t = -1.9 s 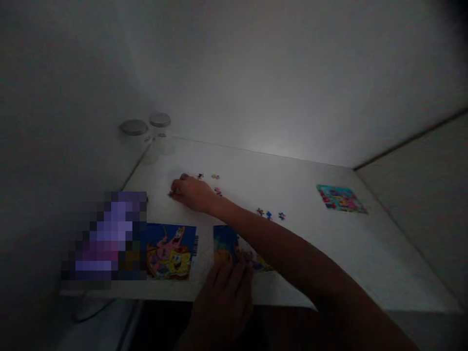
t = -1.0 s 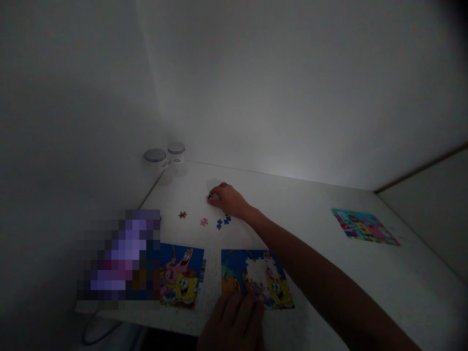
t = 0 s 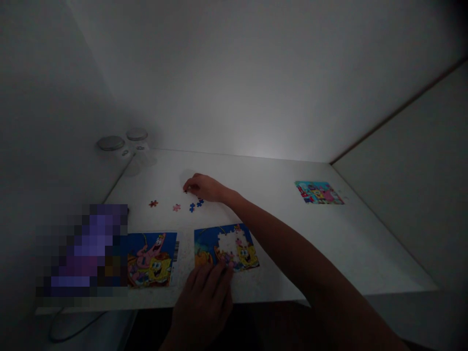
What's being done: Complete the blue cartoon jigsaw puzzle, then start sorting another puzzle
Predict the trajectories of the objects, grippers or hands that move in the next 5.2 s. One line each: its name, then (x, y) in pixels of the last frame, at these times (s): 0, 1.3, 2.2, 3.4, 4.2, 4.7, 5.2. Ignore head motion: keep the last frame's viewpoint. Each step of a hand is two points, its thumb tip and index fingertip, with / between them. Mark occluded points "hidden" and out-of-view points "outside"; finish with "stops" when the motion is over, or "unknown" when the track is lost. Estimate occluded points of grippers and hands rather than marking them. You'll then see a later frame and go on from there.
orange-brown and blue puzzle piece: (241, 213) (241, 213) (242, 221) (218, 248) (221, 245) stops
right hand: (191, 190)/(185, 191) (270, 214)/(263, 208) (242, 220)/(243, 220) (222, 246)/(216, 252) (228, 245)/(219, 245) stops

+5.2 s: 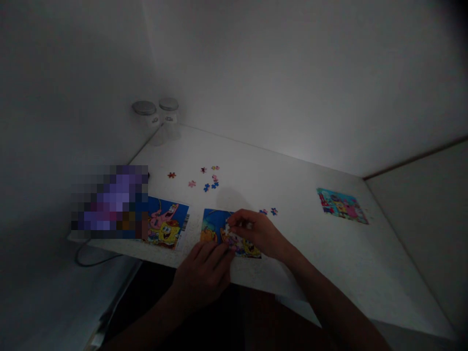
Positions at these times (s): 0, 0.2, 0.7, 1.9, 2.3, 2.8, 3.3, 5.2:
right hand: (233, 229)/(230, 228) (229, 232)/(226, 232) (229, 230)/(223, 230) (251, 227)/(252, 225) (249, 226)/(253, 225) (220, 180)/(219, 177) (216, 176)/(216, 176) (286, 215)/(280, 208)

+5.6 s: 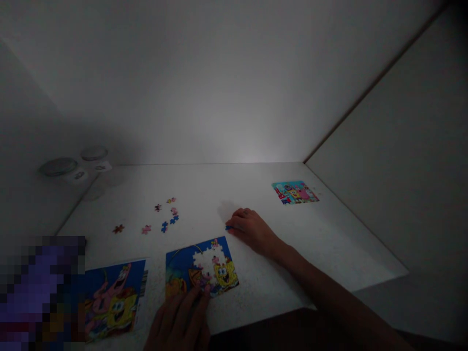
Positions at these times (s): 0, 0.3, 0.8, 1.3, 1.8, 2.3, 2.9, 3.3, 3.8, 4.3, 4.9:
blue puzzle piece with pink tip: (229, 227) (229, 229) (195, 255) (190, 256) (192, 257) (192, 261) (193, 263) (194, 252) (193, 259) (194, 257) (195, 254)
right hand: (230, 231)/(227, 228) (230, 230)/(230, 230) (199, 254)/(195, 256) (195, 259)/(189, 259) (196, 257)/(191, 256) (195, 257)/(188, 259) (198, 263)/(189, 266) (197, 255)/(192, 256) (194, 262)/(194, 260) (195, 258)/(194, 257) (199, 256)/(192, 257)

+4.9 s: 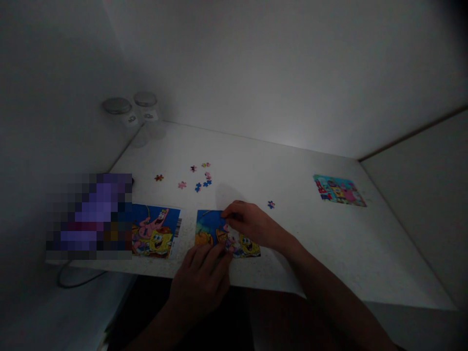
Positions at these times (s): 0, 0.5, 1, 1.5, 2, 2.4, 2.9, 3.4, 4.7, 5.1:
right hand: (229, 221)/(222, 220) (230, 224)/(222, 214) (234, 223)/(228, 219) (232, 228)/(224, 228) (228, 226)/(221, 221) (228, 227)/(222, 223) (228, 227)/(223, 222) (231, 227)/(221, 221) (242, 210)/(236, 208) (246, 208)/(238, 207)

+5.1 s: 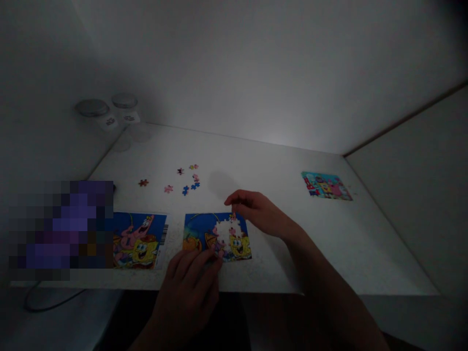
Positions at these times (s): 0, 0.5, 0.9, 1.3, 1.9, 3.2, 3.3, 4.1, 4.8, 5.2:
blue puzzle piece with pink tip: (214, 226) (211, 221) (210, 223) (208, 223) (213, 227) (230, 195) stops
red-brown puzzle piece: (143, 182) (143, 182) (143, 182) (143, 182) (143, 182) (143, 182) (143, 182) (142, 183) (235, 228) (234, 231)
left hand: (215, 275)/(224, 261) (214, 262)/(218, 245) (214, 261)/(219, 246) (216, 260)/(219, 245) (215, 262)/(219, 246) (213, 267)/(217, 246) (212, 267)/(217, 246) (210, 268)/(216, 246) (213, 267)/(221, 250) (240, 272)/(245, 256)
right hand: (234, 209)/(226, 209) (219, 224)/(211, 223) (216, 224)/(208, 225) (209, 224)/(205, 226) (218, 233)/(215, 229) (184, 159)/(178, 160) (195, 157)/(190, 158) (136, 188)/(140, 183) (240, 231)/(235, 230) (241, 234)/(236, 236)

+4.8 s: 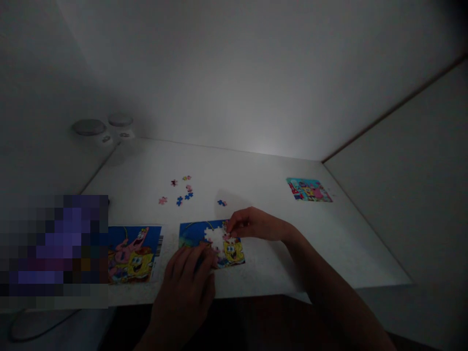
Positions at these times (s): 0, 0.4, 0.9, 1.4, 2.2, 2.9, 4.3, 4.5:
left hand: (208, 273)/(215, 257) (233, 276)/(238, 261) (232, 273)/(236, 260) (232, 275)/(237, 260) (232, 274)/(237, 258) (231, 275)/(237, 258) (235, 275)/(234, 255) (234, 276)/(233, 256)
right hand: (233, 237)/(228, 236) (234, 239)/(229, 242) (232, 240)/(228, 242) (237, 223)/(236, 224) (225, 207)/(224, 201) (262, 197)/(256, 197) (187, 179)/(186, 175) (186, 181)/(187, 179)

